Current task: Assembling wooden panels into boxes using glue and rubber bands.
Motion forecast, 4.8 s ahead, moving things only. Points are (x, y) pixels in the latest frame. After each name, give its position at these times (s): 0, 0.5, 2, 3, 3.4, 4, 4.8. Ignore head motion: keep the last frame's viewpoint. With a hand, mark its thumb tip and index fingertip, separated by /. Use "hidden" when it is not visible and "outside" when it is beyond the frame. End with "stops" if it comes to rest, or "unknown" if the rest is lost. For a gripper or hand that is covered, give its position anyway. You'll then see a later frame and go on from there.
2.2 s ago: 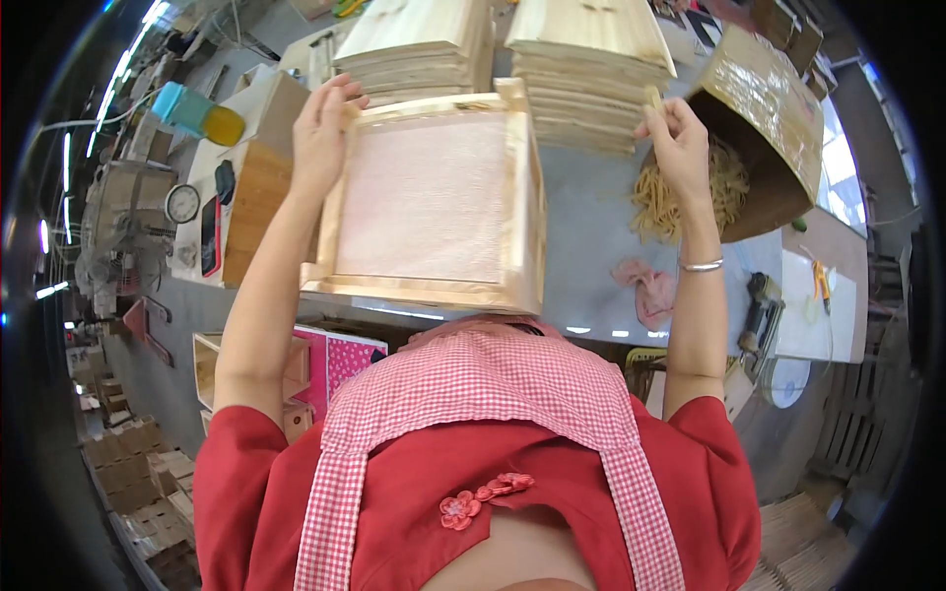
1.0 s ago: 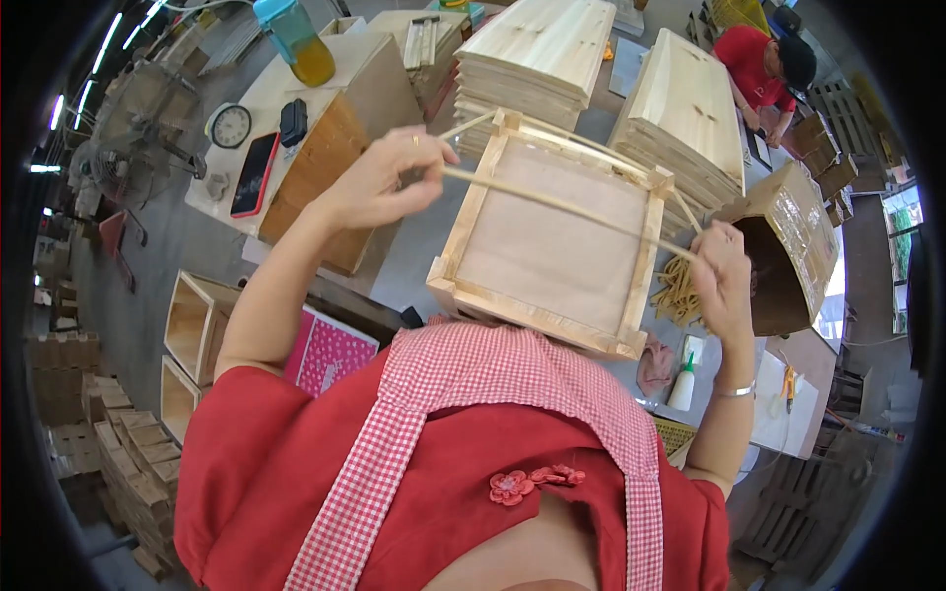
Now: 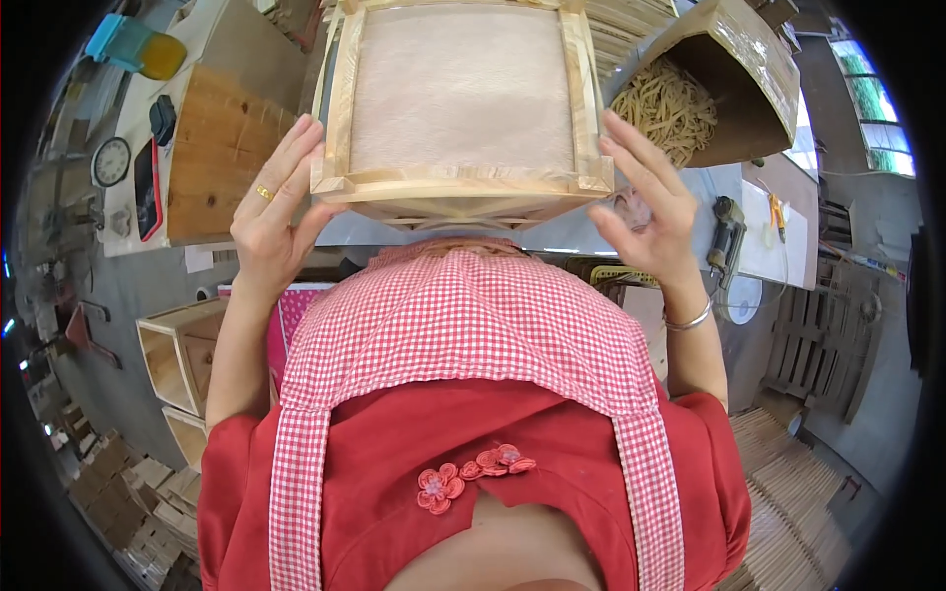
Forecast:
wooden box: (461, 111) (452, 99) (436, 124) (494, 68) (475, 106) (357, 158) (392, 150)
tan rubber band: (461, 183) (449, 197) (423, 222) hidden hidden hidden hidden
left hand: (346, 200)/(325, 145) (332, 70)/(342, 48) (294, 129)/(372, 107) (226, 122)/(323, 74) (299, 105)/(363, 84) (285, 115)/(303, 110) (353, 183)/(343, 114)
right hand: (594, 196)/(606, 145) (579, 79)/(577, 32) (530, 176)/(520, 163) (667, 246)/(654, 181) (654, 197)/(655, 170) (338, 201)/(281, 180) (343, 194)/(298, 169)

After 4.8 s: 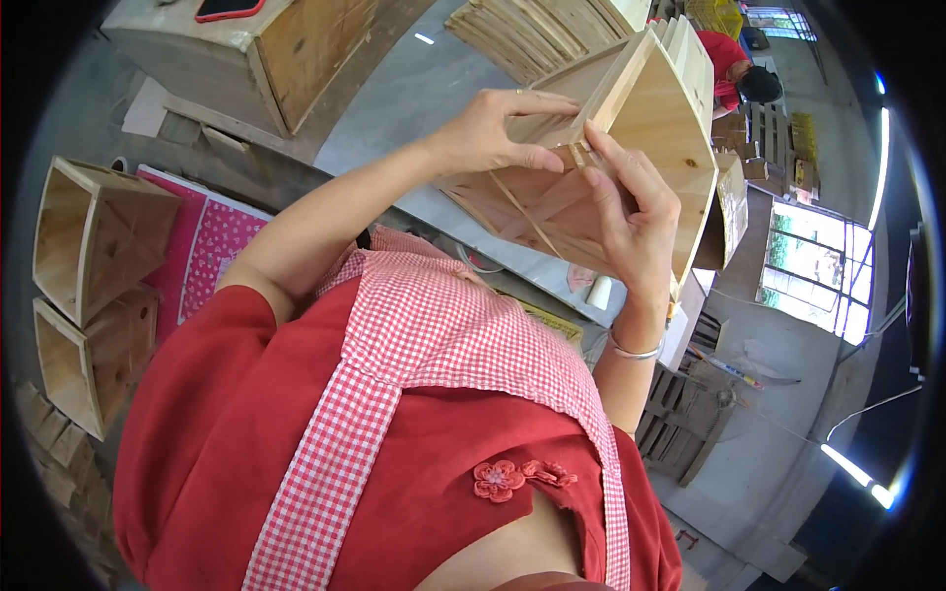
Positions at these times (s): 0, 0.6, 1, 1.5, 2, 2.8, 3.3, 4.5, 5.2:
wooden box: (606, 163) (638, 148) (617, 160) (603, 147) (614, 145) (622, 162) (612, 159) (650, 163) (598, 133)
pink rag: (579, 276) (579, 276) (579, 276) (579, 276) (579, 276) (579, 276) (701, 208) hidden hidden
left hand: (557, 156)/(573, 101) (523, 177)/(550, 135) (639, 22)/(620, 25) (634, 19)/(620, 24) (688, 130)/(669, 110) (696, 127)/(670, 109) (694, 119)/(666, 102) outside (635, 42)/(629, 45)
right hand: (596, 173)/(593, 131) (599, 175)/(601, 131) (713, 179)/(716, 169) (710, 180)/(703, 170) (685, 168)/(678, 173) (599, 195)/(602, 191) (682, 178)/(683, 168) (725, 193)/(736, 176) (619, 65)/(661, 46)

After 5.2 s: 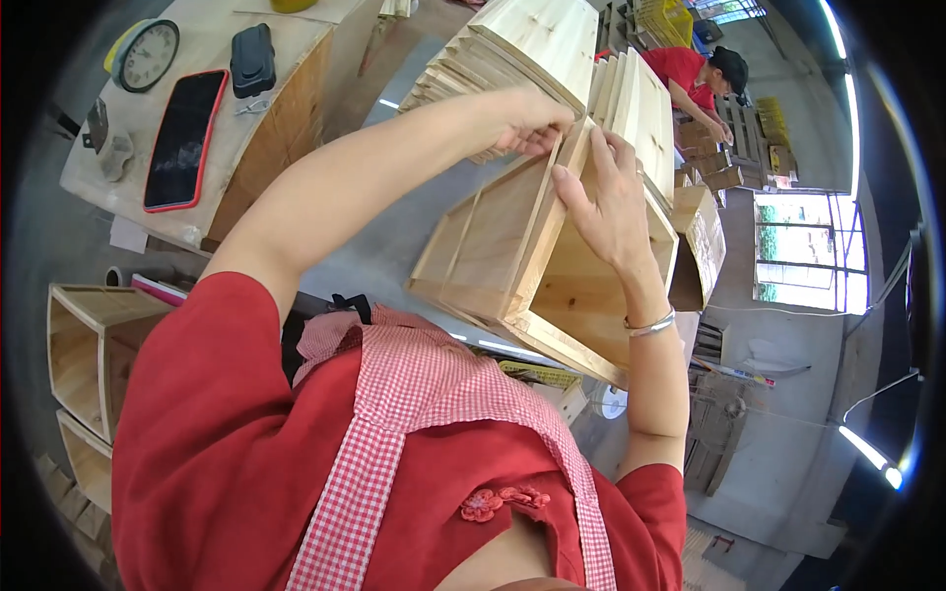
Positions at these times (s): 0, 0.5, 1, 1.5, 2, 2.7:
wooden box: (544, 248) (535, 256) (533, 261) (539, 281) (550, 303) (504, 272)
left hand: (574, 131)/(569, 136) (571, 120)/(567, 129) (597, 114)/(595, 115) (585, 234)/(583, 154) (596, 226)/(579, 191) (432, 240)/(403, 224)
right hand: (556, 176)/(601, 133) (555, 179)/(601, 136) (571, 172)/(594, 130) (544, 340)/(526, 303) (600, 322)/(611, 285) (622, 240)/(609, 212)

